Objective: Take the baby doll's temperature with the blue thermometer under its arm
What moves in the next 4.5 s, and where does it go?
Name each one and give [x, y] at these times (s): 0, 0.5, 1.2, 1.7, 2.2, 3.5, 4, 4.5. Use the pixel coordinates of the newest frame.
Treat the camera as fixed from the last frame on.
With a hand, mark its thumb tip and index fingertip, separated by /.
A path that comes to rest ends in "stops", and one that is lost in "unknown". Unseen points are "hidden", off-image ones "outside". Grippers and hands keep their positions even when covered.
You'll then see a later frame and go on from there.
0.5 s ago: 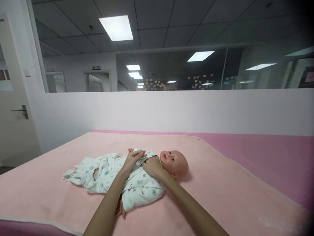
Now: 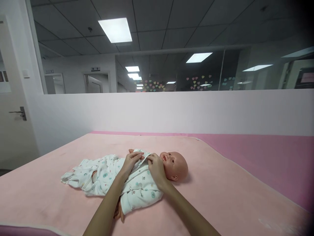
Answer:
blue-tipped thermometer: hidden [184, 184] [139, 161] [158, 170] [184, 199] [177, 190] stops
left hand: [142, 154]/[144, 153] [150, 164]/[154, 163] [150, 163]/[151, 163] [150, 162]/[152, 166] [155, 162]/[156, 163] [152, 161]/[156, 162] [151, 164]/[156, 161] [151, 165]/[156, 162]
right hand: [151, 159]/[144, 159] [205, 199]/[208, 198] [163, 160]/[166, 161] [178, 173]/[178, 172] [193, 213]/[188, 217] [155, 165]/[152, 165] stops

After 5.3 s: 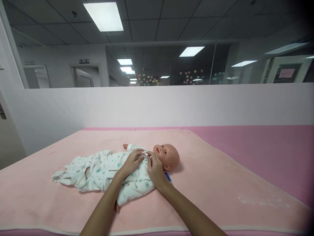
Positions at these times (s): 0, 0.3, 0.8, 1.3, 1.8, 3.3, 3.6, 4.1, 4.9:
left hand: [144, 156]/[147, 157] [143, 157]/[146, 158] [143, 158]/[146, 157] [145, 160]/[149, 155] [133, 153]/[136, 150] [135, 165]/[137, 155] [135, 165]/[136, 155] [135, 165]/[136, 158] [135, 157]/[135, 154]
right hand: [149, 157]/[146, 154] [149, 159]/[145, 156] [149, 161]/[146, 161] [150, 159]/[147, 158] [150, 160]/[143, 157] [138, 160]/[137, 160] stops

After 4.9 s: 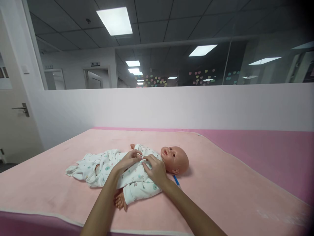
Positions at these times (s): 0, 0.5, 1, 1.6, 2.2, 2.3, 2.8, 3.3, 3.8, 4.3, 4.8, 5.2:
left hand: [143, 158]/[143, 155] [136, 157]/[137, 154] [127, 162]/[131, 161] [127, 164]/[130, 158] [128, 161]/[129, 156] [129, 164]/[130, 157] [128, 167]/[130, 160] [128, 168]/[131, 160] [128, 169]/[129, 162] [127, 168]/[131, 159] [126, 165]/[129, 161] [126, 165]/[128, 163]
right hand: [145, 162]/[143, 160] [145, 161]/[144, 162] [130, 165]/[131, 163] [132, 170]/[127, 163] [130, 164]/[129, 163] [130, 164]/[129, 163] [132, 164]/[129, 163] [132, 163]/[129, 163] [131, 164]/[130, 164] [130, 165]/[129, 162] [130, 166]/[127, 160] [130, 167]/[126, 160]

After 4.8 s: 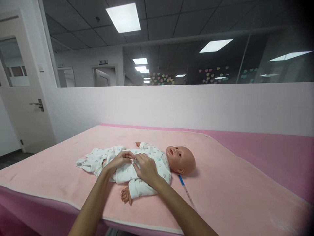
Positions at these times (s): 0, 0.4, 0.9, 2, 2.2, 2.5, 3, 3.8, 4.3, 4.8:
left hand: [132, 162]/[134, 158] [132, 162]/[134, 159] [133, 160]/[136, 159] [133, 159]/[135, 158] [131, 160]/[135, 158] [129, 162]/[135, 159] [129, 156]/[130, 155] [161, 154]/[162, 157] [161, 160]/[161, 158] [161, 159]/[161, 157]
right hand: [135, 163]/[133, 157] [136, 163]/[132, 157] [135, 164]/[132, 157] [135, 161]/[135, 162] [136, 161]/[136, 162] [138, 161]/[135, 160] [145, 157]/[138, 154] [185, 149]/[181, 148] [199, 173]/[197, 170] [203, 199]/[202, 208]

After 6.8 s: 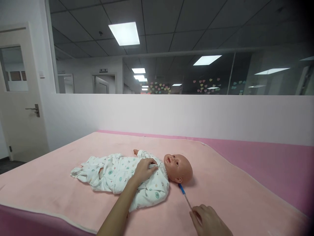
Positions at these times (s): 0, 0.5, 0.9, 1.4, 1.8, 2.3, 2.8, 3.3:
left hand: [157, 167]/[158, 166] [152, 166]/[155, 166] [153, 166]/[154, 167] [156, 163]/[158, 165] [155, 166]/[159, 163] [146, 170]/[147, 167] [145, 167]/[144, 166] [143, 163]/[144, 165]
right hand: [195, 208]/[195, 219] [154, 164]/[150, 162] [157, 167]/[152, 162] [159, 168]/[153, 162] [159, 166]/[155, 160] [161, 168]/[154, 163] stops

